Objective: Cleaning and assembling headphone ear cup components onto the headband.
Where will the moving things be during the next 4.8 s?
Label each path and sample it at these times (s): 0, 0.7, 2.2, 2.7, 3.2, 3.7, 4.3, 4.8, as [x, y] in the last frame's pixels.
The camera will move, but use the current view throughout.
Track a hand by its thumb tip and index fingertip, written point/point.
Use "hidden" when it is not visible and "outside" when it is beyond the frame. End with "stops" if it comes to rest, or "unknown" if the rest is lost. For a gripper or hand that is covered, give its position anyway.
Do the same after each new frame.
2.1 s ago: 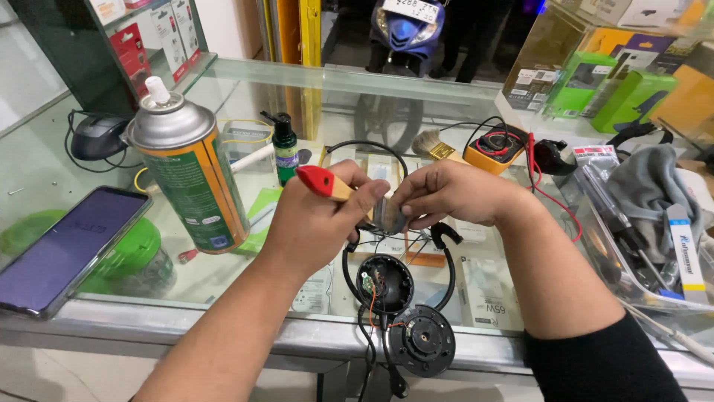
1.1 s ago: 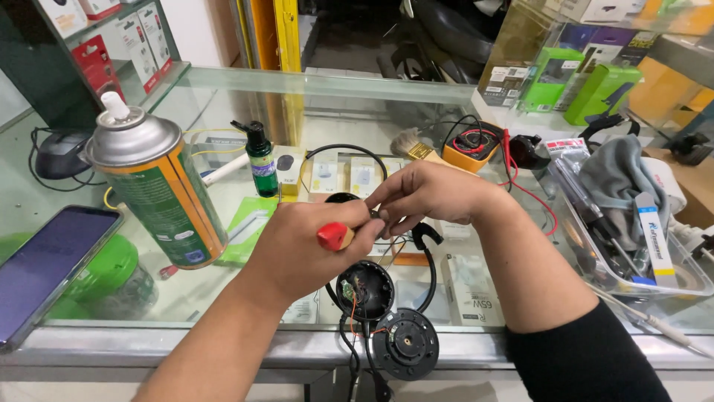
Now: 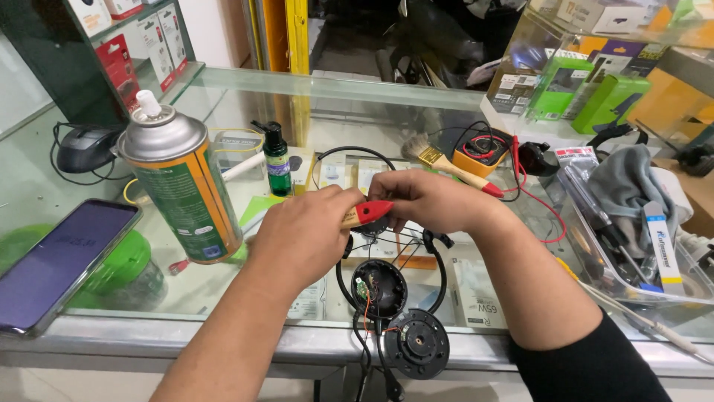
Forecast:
red-tipped wooden paintbrush: [353, 218] [338, 203] [330, 185] outside [325, 299] [311, 286] [252, 401] [293, 289]
small black round cap: [376, 224] [377, 228] [383, 207] [386, 227] [393, 251] stops
left hand: [334, 228]/[356, 210] [339, 216]/[334, 198] [340, 192]/[332, 183] outside/[339, 389] [352, 302]/[322, 306] [339, 283]/[322, 318] [292, 300]/[298, 314] [270, 278]/[284, 293]
right hand: [384, 207]/[367, 209] [378, 232]/[367, 224] [386, 206]/[379, 194] [394, 222]/[391, 215] [419, 215]/[407, 232] unknown

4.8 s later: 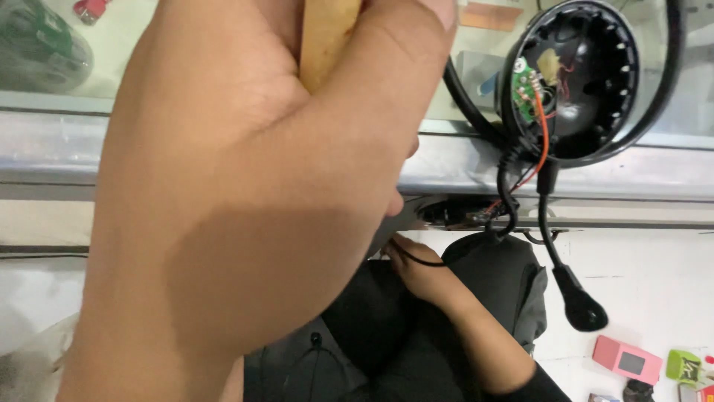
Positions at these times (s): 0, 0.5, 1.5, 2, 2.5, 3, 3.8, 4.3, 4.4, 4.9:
red-tipped wooden paintbrush: [329, 45] [142, 387] hidden outside outside [303, 338] [282, 345] [234, 392] [234, 391] hidden
left hand: [270, 10]/[306, 55] [249, 289]/[304, 271] unknown
right hand: [394, 253]/[395, 265] [580, 399]/[534, 385] [525, 311]/[510, 301] [616, 333]/[598, 347] outside unknown

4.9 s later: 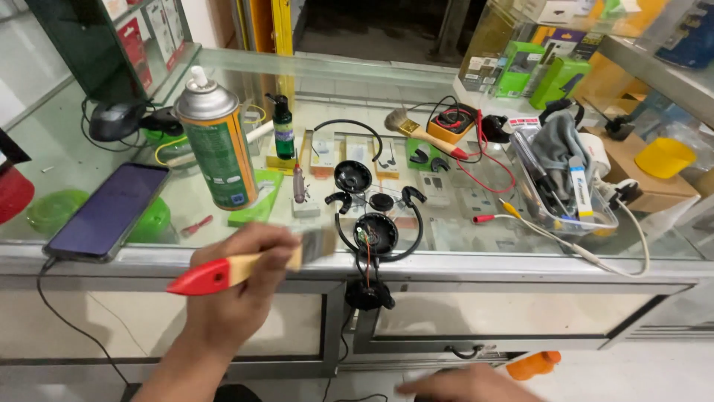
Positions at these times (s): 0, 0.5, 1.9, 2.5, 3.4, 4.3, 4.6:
red-tipped wooden paintbrush: [251, 268] [353, 75] [365, 122] [364, 121] [357, 119] [362, 120] [354, 115]
opened black wired headset: [376, 233] [376, 233] [386, 235] [380, 228] [380, 229] [382, 180] [383, 180]
empty black ear cup shell: [353, 176] [351, 173] [380, 165] [372, 159] [383, 155] [375, 132] [373, 122]
round black speaker plate: [367, 295] [367, 295] [367, 295] [367, 295] [384, 291] [399, 186] [396, 160]
left hand: [281, 247]/[296, 248] [373, 61]/[377, 54] [376, 125]/[385, 113] [372, 122]/[384, 114] [365, 125]/[374, 112] [368, 126]/[377, 115] [368, 103]/[372, 116]
right hand: [442, 388]/[425, 363] [357, 199]/[345, 162] [381, 187]/[375, 147] unknown

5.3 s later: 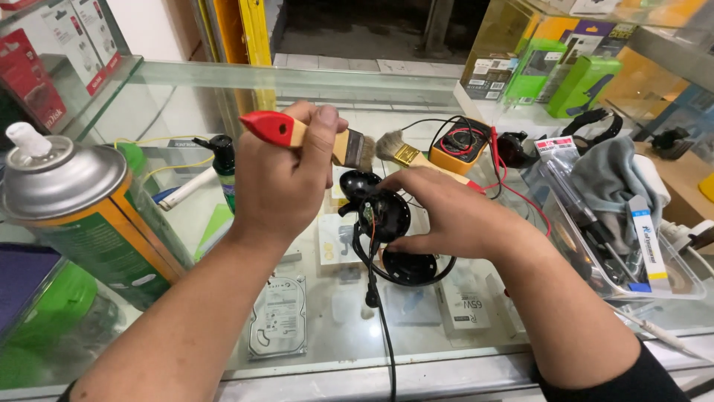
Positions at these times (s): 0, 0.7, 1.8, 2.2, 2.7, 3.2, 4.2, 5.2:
red-tipped wooden paintbrush: [307, 136] [360, 173] [362, 175] [364, 178] [346, 166] [362, 173] [419, 236] [416, 222]
opened black wired headset: [385, 216] [390, 215] [387, 213] [388, 216] [407, 278] stops
round black speaker plate: [409, 264] [409, 264] [409, 264] [409, 264] [409, 264] [421, 248] hidden [429, 253]
left hand: [327, 112]/[345, 136] [380, 160]/[385, 192] [380, 160]/[348, 192] [383, 167]/[348, 201] [367, 143]/[337, 189] [389, 158]/[364, 201] [445, 241]/[408, 251] [439, 220]/[404, 230]
right hand: [390, 251]/[383, 189] [392, 246]/[392, 193] [387, 246]/[394, 199] [385, 245]/[388, 200] [409, 290]/[415, 238] [441, 272]/[405, 224] [444, 267]/[414, 230] [444, 268]/[417, 238]

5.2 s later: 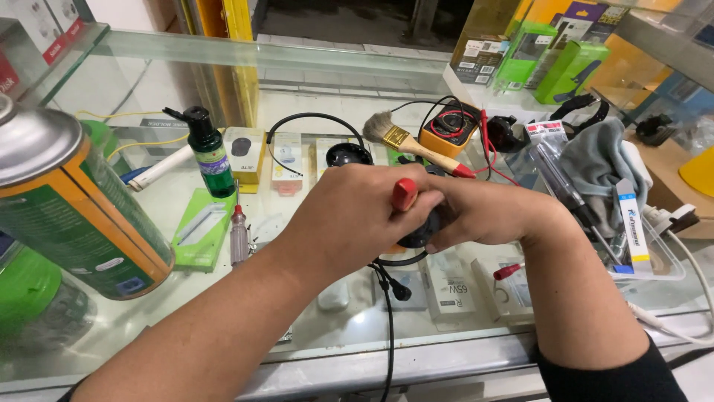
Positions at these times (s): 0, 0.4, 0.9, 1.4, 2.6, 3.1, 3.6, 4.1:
red-tipped wooden paintbrush: [405, 199] [406, 201] [380, 178] [395, 199] [407, 221] [387, 197] [326, 127] [299, 255]
left hand: [429, 196]/[392, 208] [437, 199]/[393, 204] [405, 166]/[371, 186] [431, 187]/[403, 200] [434, 229]/[410, 230] [416, 188]/[389, 193] [354, 125]/[345, 112] [363, 320]/[316, 233]
right hand: [432, 248]/[405, 219] [432, 248]/[397, 203] [426, 253]/[386, 199] [424, 257]/[407, 219] [433, 250]/[402, 234] [428, 254]/[391, 206] [440, 152]/[433, 144] [446, 143]/[453, 133]

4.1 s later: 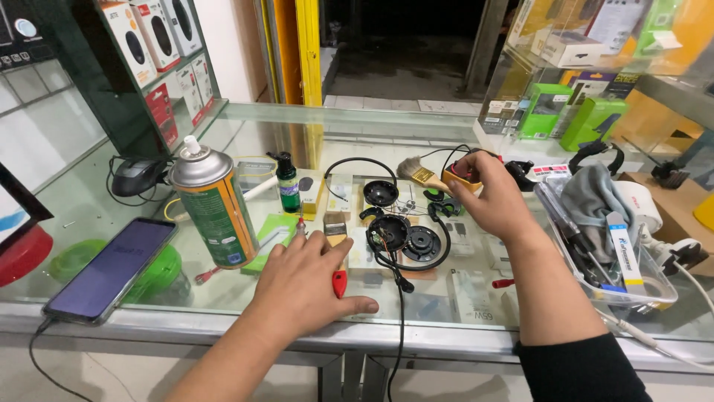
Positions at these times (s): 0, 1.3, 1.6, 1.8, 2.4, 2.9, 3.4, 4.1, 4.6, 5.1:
empty black ear cup shell: [380, 193] [380, 193] [380, 193] [380, 193] [380, 193] [386, 195] [387, 195] [392, 217] [390, 201] [390, 201]
right hand: [454, 183]/[461, 175] [464, 182]/[457, 162] [465, 185]/[459, 166] [460, 185]/[459, 183] [452, 193]/[448, 176] [447, 204]/[439, 199] [454, 195]/[450, 185] [438, 188]/[437, 170] [435, 184]/[424, 177] [433, 199]/[423, 191]

